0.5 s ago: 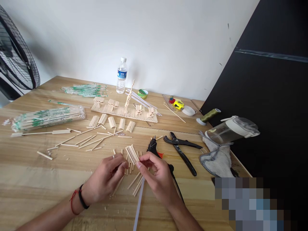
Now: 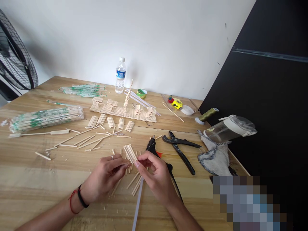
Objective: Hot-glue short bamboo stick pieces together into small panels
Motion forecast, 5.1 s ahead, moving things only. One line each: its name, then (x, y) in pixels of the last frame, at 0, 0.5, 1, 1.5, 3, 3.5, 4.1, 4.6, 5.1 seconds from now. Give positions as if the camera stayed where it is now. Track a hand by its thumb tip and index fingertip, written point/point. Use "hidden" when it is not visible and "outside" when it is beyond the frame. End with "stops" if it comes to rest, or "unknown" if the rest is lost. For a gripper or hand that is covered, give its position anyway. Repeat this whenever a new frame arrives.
small bamboo stick panel: (131, 154) (131, 154) (132, 153) (132, 154) (136, 148) (136, 150) (131, 158) (130, 157) (125, 163)
left hand: (127, 165)/(131, 170) (126, 166)/(131, 170) (125, 162)/(127, 167) (122, 158)/(124, 167) outside outside/(25, 223) outside/(20, 226) outside outside
right hand: (135, 161)/(137, 165) (136, 160)/(137, 164) (137, 160)/(139, 164) (138, 160)/(138, 164) (142, 157)/(141, 157) (141, 160)/(140, 159) (137, 167)/(136, 164) (134, 167)/(135, 163) (130, 174)/(132, 167)

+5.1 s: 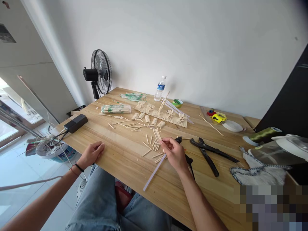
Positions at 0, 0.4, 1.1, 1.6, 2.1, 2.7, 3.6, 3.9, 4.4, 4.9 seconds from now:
small bamboo stick panel: (157, 136) (157, 134) (150, 138) (140, 145) (134, 159) stops
black hot glue gun with orange trigger: (186, 157) (186, 157) (186, 157) (186, 157) (186, 157) (205, 147) (173, 170) (167, 167) (163, 170) (161, 172)
left hand: (106, 145)/(101, 154) (109, 148)/(103, 151) (148, 147)/(148, 130) (139, 150)/(139, 138) (131, 164)/(137, 152) (133, 166)/(137, 152) stops
right hand: (159, 140)/(161, 142) (159, 140)/(160, 143) (152, 143)/(153, 148) (149, 145)/(149, 151) (190, 155)/(192, 151) (197, 146)/(201, 147) (168, 158)/(167, 159) (158, 161)/(159, 157) (156, 163)/(155, 160) (156, 164)/(155, 161)

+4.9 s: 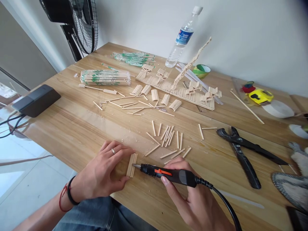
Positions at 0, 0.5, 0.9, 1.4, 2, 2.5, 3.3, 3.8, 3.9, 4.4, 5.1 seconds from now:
small bamboo stick panel: (132, 166) (132, 165) (132, 165) (132, 166) (132, 167) (133, 164) (129, 155) (130, 154) (131, 153) (134, 153) (131, 172)
black hot glue gun with orange trigger: (168, 175) (168, 179) (169, 184) (169, 176) (170, 175) (176, 176) (185, 173) (184, 175) (184, 175) (184, 176) (176, 183)
left hand: (126, 173)/(137, 154) (127, 173)/(137, 154) (126, 173)/(138, 154) (128, 173)/(138, 153) (129, 175)/(139, 153) (131, 173)/(134, 152) (121, 151)/(123, 156) (122, 154)/(124, 157) (122, 155)/(126, 157) (122, 156)/(129, 158) (123, 160)/(126, 168)
right hand: (167, 177)/(166, 174) (166, 181)/(166, 178) (167, 183)/(166, 182) (166, 176)/(166, 173) (166, 175)/(167, 171) (171, 174)/(172, 171) (176, 170)/(176, 167) (175, 173)/(176, 168) (175, 172)/(176, 168) (174, 174)/(176, 169) (168, 180)/(169, 176)

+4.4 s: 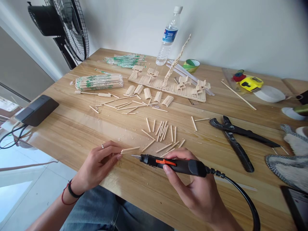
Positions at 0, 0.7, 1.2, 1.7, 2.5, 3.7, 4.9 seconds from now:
small bamboo stick panel: (130, 150) (128, 167) (125, 171) stops
black hot glue gun with orange trigger: (173, 165) (166, 172) (163, 173) (161, 174) stops
left hand: (119, 154)/(125, 155) (120, 158)/(124, 164) (122, 159)/(121, 168) (123, 158)/(120, 169) (122, 158)/(119, 170) (122, 160)/(120, 170) (122, 160)/(120, 170)
right hand: (166, 164)/(167, 160) (161, 171)/(161, 167) (160, 172)/(159, 170) (158, 173)/(157, 172) (158, 177)/(156, 177) (157, 175)/(155, 171) (158, 174)/(156, 172)

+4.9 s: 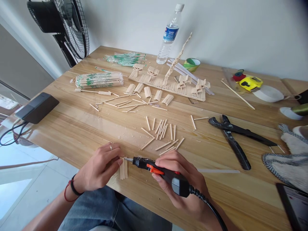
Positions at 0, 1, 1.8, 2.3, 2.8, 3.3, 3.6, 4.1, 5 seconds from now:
small bamboo stick panel: (124, 168) (122, 156) (120, 147) (128, 137) (133, 146) stops
black hot glue gun with orange trigger: (161, 173) (157, 173) (158, 147) (173, 129) (168, 129) stops
left hand: (122, 157)/(120, 167) (119, 150)/(115, 157) (114, 144)/(113, 148) (120, 152)/(126, 139) (127, 160)/(132, 154) (133, 164)/(133, 156) (131, 162)/(133, 155) (132, 168)/(129, 163) (123, 166)/(132, 152)
right hand: (157, 171)/(156, 169) (161, 177)/(160, 178) (167, 155)/(158, 142) (183, 141)/(172, 123) (149, 151)/(147, 137) (142, 151)/(134, 135) (142, 145)/(134, 133) (138, 138)/(139, 141) (144, 134)/(140, 137)

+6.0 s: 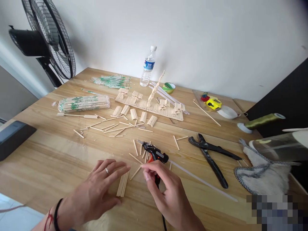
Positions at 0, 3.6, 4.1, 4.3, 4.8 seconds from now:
small bamboo stick panel: (123, 184) (130, 150) (131, 153) stops
black hot glue gun with orange trigger: (155, 155) hidden hidden hidden (167, 177)
left hand: (116, 193)/(129, 168) (129, 160)/(135, 140) (130, 166)/(135, 142) stops

